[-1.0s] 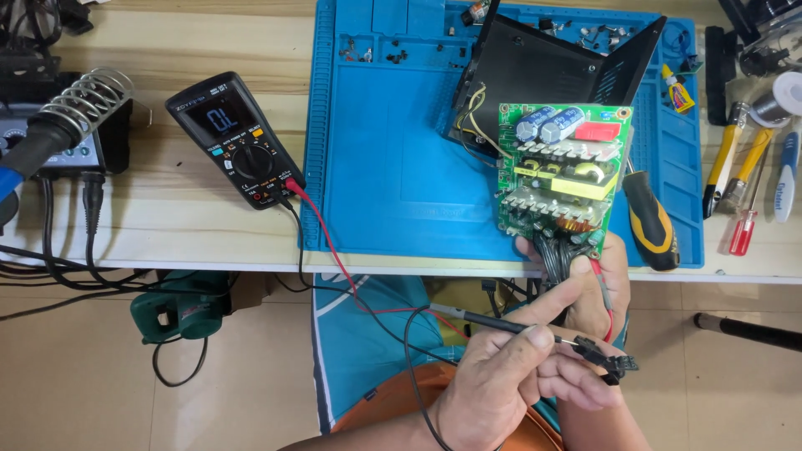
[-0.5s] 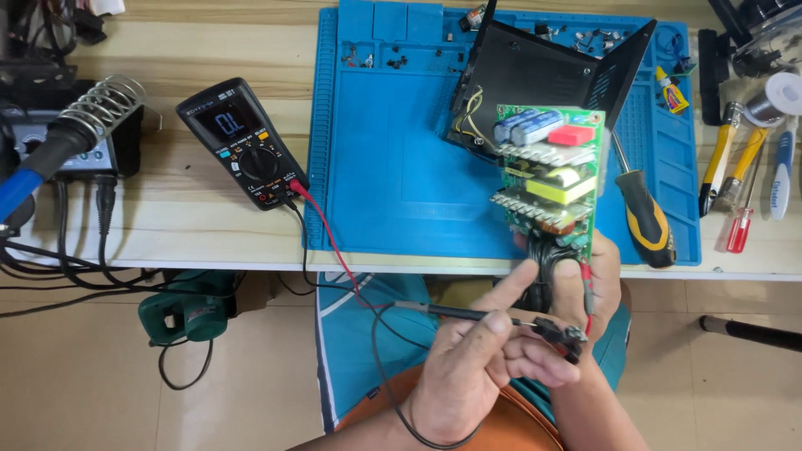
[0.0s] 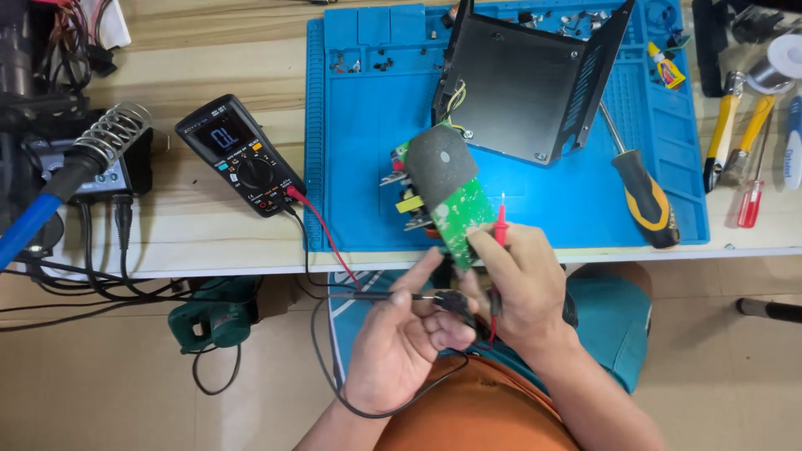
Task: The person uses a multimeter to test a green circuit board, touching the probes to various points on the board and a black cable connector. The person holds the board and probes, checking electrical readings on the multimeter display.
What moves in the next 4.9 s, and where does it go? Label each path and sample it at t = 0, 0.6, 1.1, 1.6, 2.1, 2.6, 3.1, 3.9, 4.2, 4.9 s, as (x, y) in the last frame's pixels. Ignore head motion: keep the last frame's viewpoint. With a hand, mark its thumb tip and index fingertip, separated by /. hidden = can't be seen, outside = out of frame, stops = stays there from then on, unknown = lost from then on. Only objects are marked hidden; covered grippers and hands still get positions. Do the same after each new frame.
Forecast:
red multimeter probe: (499, 244) (499, 242) (503, 242) (504, 242) (497, 248) (513, 260) (520, 283) (512, 291) (508, 294) (505, 299)
black multimeter probe: (380, 296) (362, 293) (366, 308) (374, 311) (366, 312) (367, 321) (374, 320) stops
black cable connector: (454, 304) (434, 291) (440, 306) (452, 306) (438, 303) (446, 316) (453, 315) (459, 312) stops
left hand: (405, 294)/(437, 254) (387, 289)/(410, 247) (395, 303)/(413, 259) (410, 305)/(423, 260) (394, 306)/(410, 260) (401, 318)/(422, 270) (411, 317)/(423, 268) (417, 313)/(426, 264) stops
right hand: (471, 258)/(474, 231) (449, 255)/(475, 229) (453, 257)/(478, 228) (459, 256)/(478, 232) (452, 260)/(470, 236) (500, 277)/(494, 236) (513, 292)/(490, 262) (497, 287)/(481, 270) (493, 287)/(477, 273) (486, 290)/(472, 276)

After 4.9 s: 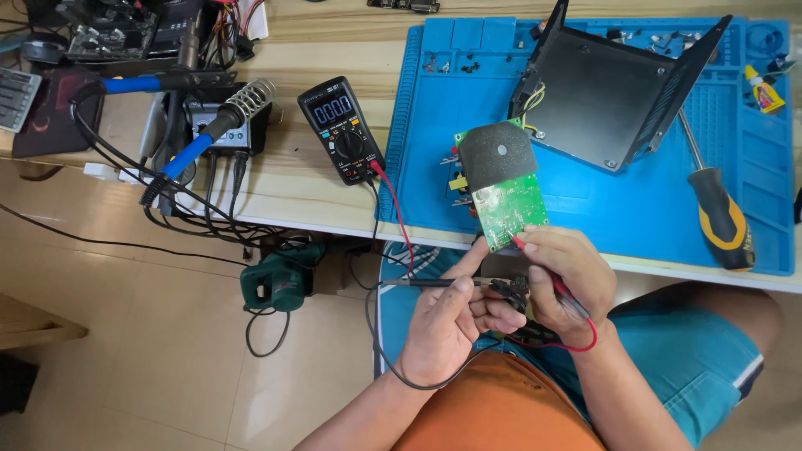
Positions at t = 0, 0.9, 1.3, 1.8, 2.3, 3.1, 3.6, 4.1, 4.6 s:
red multimeter probe: (551, 276) (554, 276) (550, 275) (544, 275) (542, 274) (552, 275) (555, 274) (586, 275) (569, 288)
black multimeter probe: (430, 282) (434, 283) (444, 326) (450, 365) (448, 340) (430, 301) (428, 296) (426, 300) (470, 333)
black cable connector: (510, 289) (509, 286) (524, 315) (524, 330) (527, 325) (505, 298) (501, 294) (504, 294) (532, 297)
left hand: (464, 280)/(486, 243) (467, 281)/(482, 242) (488, 323)/(494, 265) (496, 357)/(507, 295) (491, 340)/(504, 283) (466, 299)/(480, 259) (462, 292)/(475, 256) (466, 296)/(474, 253) (506, 329)/(508, 268)
right hand: (534, 265)/(523, 252) (538, 265)/(527, 251) (533, 267)/(524, 251) (526, 266)/(521, 250) (525, 269)/(521, 250) (534, 268)/(530, 248) (537, 269)/(533, 248) (575, 286)/(552, 257) (534, 308)/(537, 280)

